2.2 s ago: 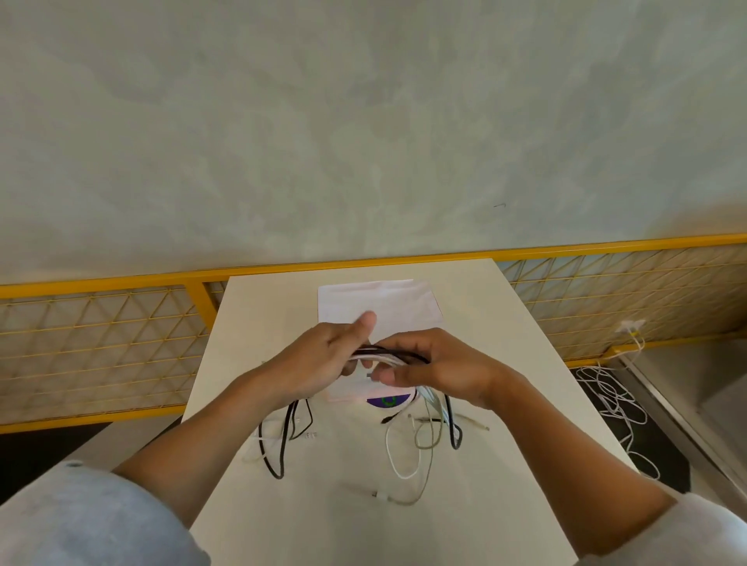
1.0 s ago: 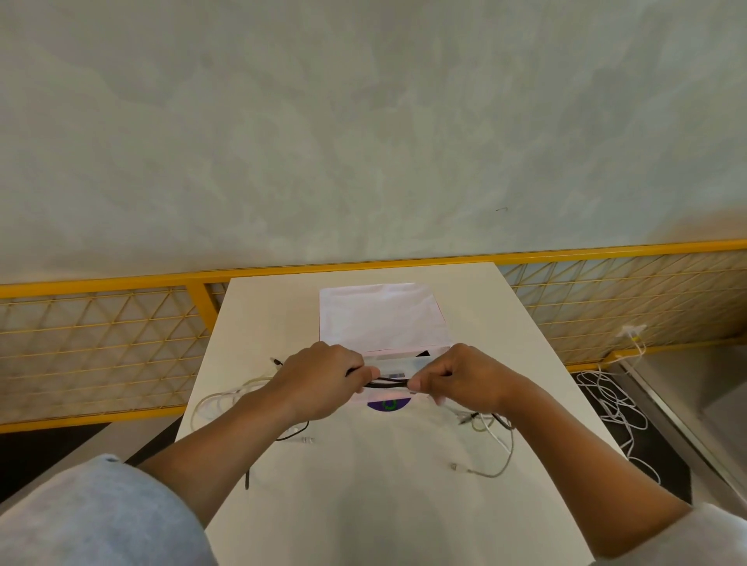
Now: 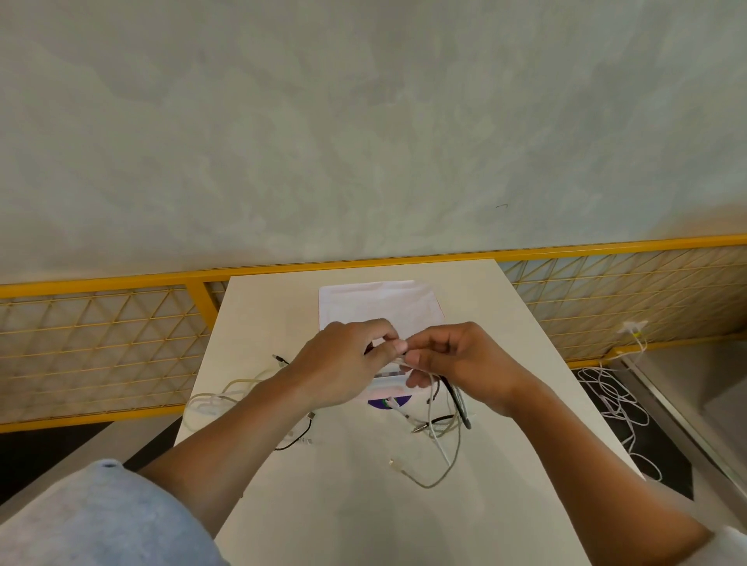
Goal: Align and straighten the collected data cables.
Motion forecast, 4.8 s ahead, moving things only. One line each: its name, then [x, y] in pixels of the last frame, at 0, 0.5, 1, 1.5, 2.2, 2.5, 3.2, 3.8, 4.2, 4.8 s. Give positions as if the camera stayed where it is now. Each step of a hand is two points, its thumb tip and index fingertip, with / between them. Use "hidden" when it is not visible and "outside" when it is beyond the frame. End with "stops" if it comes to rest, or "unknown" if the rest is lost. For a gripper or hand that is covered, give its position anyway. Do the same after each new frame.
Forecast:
bundle of black and white data cables: [376, 355] [373, 348] [373, 347] [374, 344] [379, 359] [367, 349] [360, 343] [362, 343] [346, 313] [345, 317]
left hand: [402, 339]/[399, 353] [401, 350]/[409, 350] [398, 350]/[402, 337] [403, 346]/[393, 342] [413, 350]/[401, 366] [392, 331]/[386, 351] [368, 320]/[361, 345] [379, 319]/[377, 341] [354, 284]/[350, 311] [354, 290]/[358, 310]
right hand: [410, 357]/[400, 354] [412, 354]/[407, 353] [424, 361]/[405, 356] [414, 357]/[405, 353] [416, 346]/[412, 346] [441, 326]/[437, 345] [455, 324]/[449, 327] [467, 279]/[464, 281] [461, 345]/[454, 359] [492, 296]/[474, 311]

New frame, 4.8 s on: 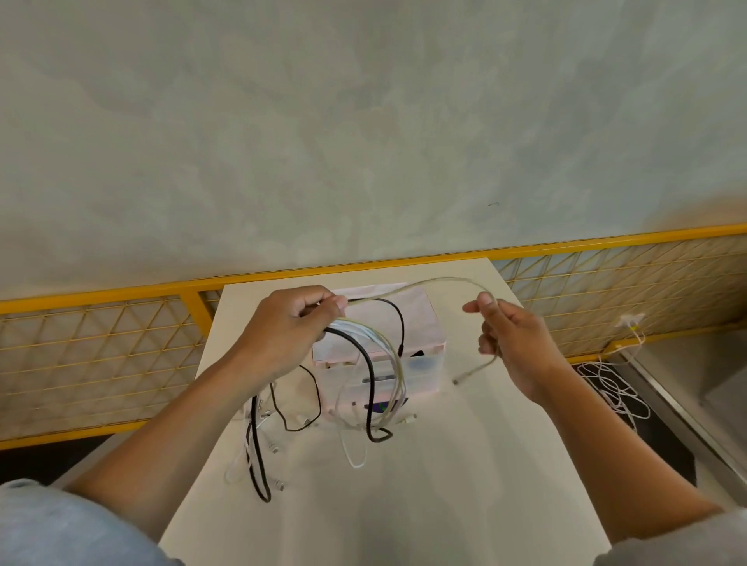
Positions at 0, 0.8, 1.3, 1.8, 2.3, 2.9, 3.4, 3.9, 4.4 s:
bundle of black and white data cables: [334, 323] [314, 301] [316, 310] [315, 313] [315, 321] [335, 339] [347, 371] stops
left hand: [340, 296]/[345, 316] [314, 271]/[314, 297] [320, 283]/[320, 313] [320, 286]/[322, 310] [329, 293]/[330, 318] [350, 309]/[353, 335] [374, 334]/[365, 366] [361, 323]/[360, 357] [369, 330]/[374, 351]
right hand: [481, 297]/[464, 312] [483, 409]/[468, 414] [474, 413]/[474, 417] [472, 421]/[475, 421] [467, 416]/[472, 417] [444, 408]/[447, 400] [388, 328]/[379, 319] [389, 373]/[380, 363] [382, 359]/[375, 357]

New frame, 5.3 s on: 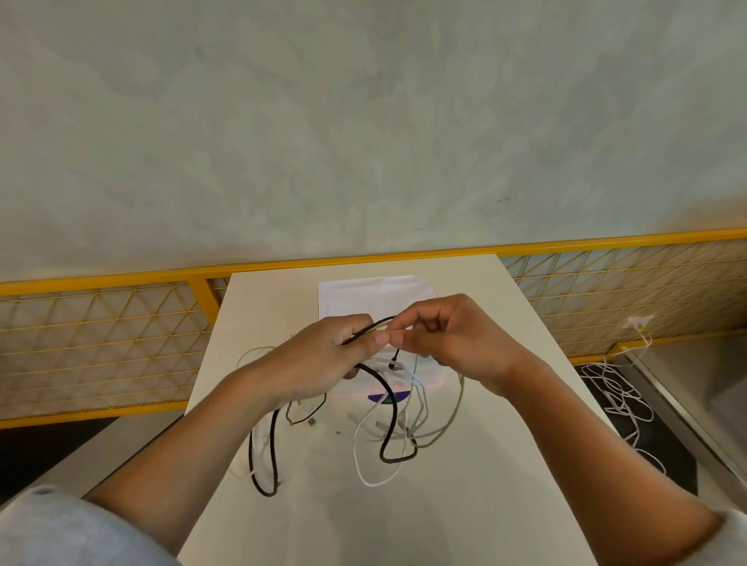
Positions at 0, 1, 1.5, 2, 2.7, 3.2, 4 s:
bundle of black and white data cables: [357, 359] [338, 322] [338, 312] [329, 298] [333, 304] [333, 306] [398, 357]
left hand: [389, 332]/[373, 357] [349, 293]/[320, 323] [349, 282]/[330, 317] [336, 269]/[330, 304] [352, 278]/[339, 307] [355, 281]/[330, 307] [418, 331]/[411, 353]
right hand: [392, 335]/[388, 338] [469, 316]/[474, 345] [493, 317]/[482, 327] [502, 363]/[494, 374] [480, 375]/[489, 389] [493, 388]/[492, 394] [456, 382]/[449, 337]

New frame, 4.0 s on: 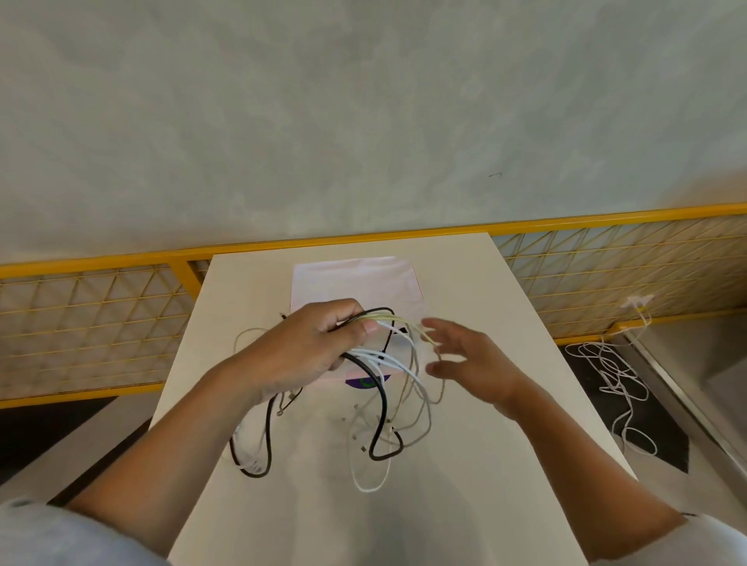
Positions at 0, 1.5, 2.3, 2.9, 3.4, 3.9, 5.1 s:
bundle of black and white data cables: [350, 348] [329, 313] [298, 284] [315, 302] [309, 302] [335, 323] [348, 327]
left hand: [372, 320]/[365, 343] [349, 294]/[348, 323] [304, 260]/[303, 292] [331, 285]/[326, 315] [323, 284]/[317, 316] [350, 309]/[346, 336] [377, 340]/[374, 339]
right hand: [425, 369]/[421, 323] [432, 307]/[430, 324] [472, 338]/[473, 362] [464, 366]/[468, 373] [476, 403]/[465, 406] [465, 387]/[475, 394] [383, 338]/[372, 319]

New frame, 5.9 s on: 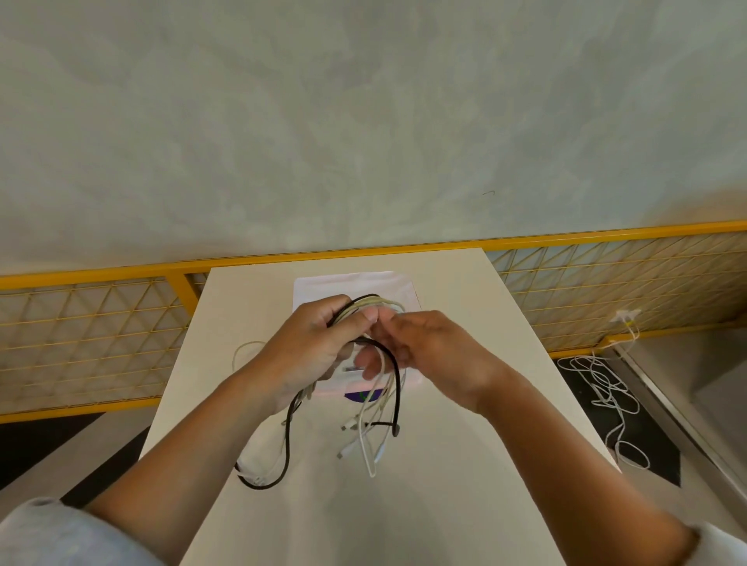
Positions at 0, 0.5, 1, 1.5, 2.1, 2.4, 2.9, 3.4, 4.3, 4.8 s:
bundle of black and white data cables: [350, 322] [351, 326] [355, 331] [358, 328] [372, 335] [382, 329] [373, 339] [368, 312] [353, 301] [349, 303]
left hand: [372, 307]/[366, 334] [368, 327]/[356, 349] [371, 330]/[356, 349] [378, 330]/[370, 348] [413, 297]/[377, 345] [398, 291]/[380, 343] [419, 311]/[376, 347] [401, 295]/[340, 319] [372, 269]/[336, 312] [369, 275]/[334, 315]
right hand: [380, 314]/[358, 343] [395, 335]/[405, 359] [426, 344]/[445, 364] [396, 366]/[379, 324] [374, 336]/[367, 328] [413, 346]/[413, 360] [392, 339]/[379, 340] [431, 320]/[449, 333] [477, 347]/[485, 360] [460, 337]/[481, 353]

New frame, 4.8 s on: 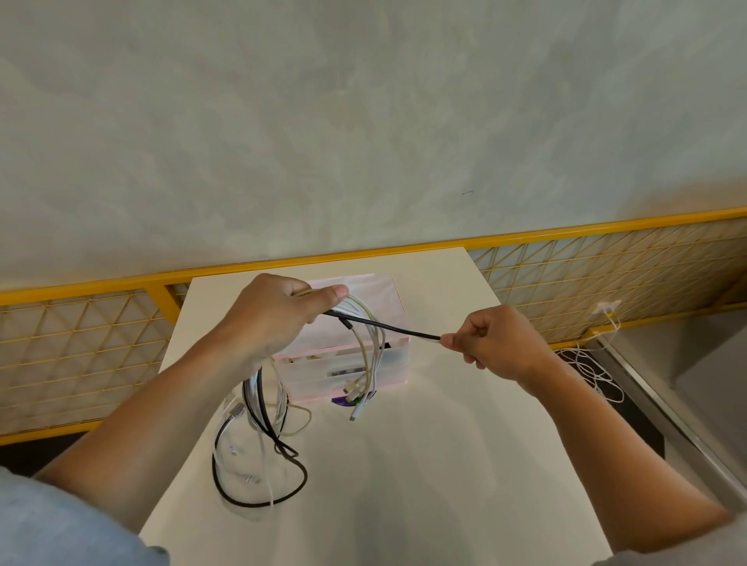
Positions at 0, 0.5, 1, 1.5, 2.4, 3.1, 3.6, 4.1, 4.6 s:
bundle of black and white data cables: [327, 308] [343, 326] [346, 333] [370, 350] [380, 348] [383, 351] [386, 356] [387, 361] [377, 342]
left hand: [344, 280]/[312, 321] [363, 303]/[323, 334] [367, 309]/[336, 343] [392, 325]/[383, 363] [375, 349]/[366, 388] [399, 347]/[390, 379] [396, 357]/[378, 388] [378, 359]/[351, 388] [346, 327]/[322, 372]
right hand: [440, 336]/[461, 352] [440, 333]/[455, 353] [434, 350]/[450, 366] [407, 372]/[396, 328] [440, 351]/[436, 343] [398, 364]/[382, 354] [403, 361]/[391, 369] [423, 363]/[418, 371] [447, 345]/[437, 348]

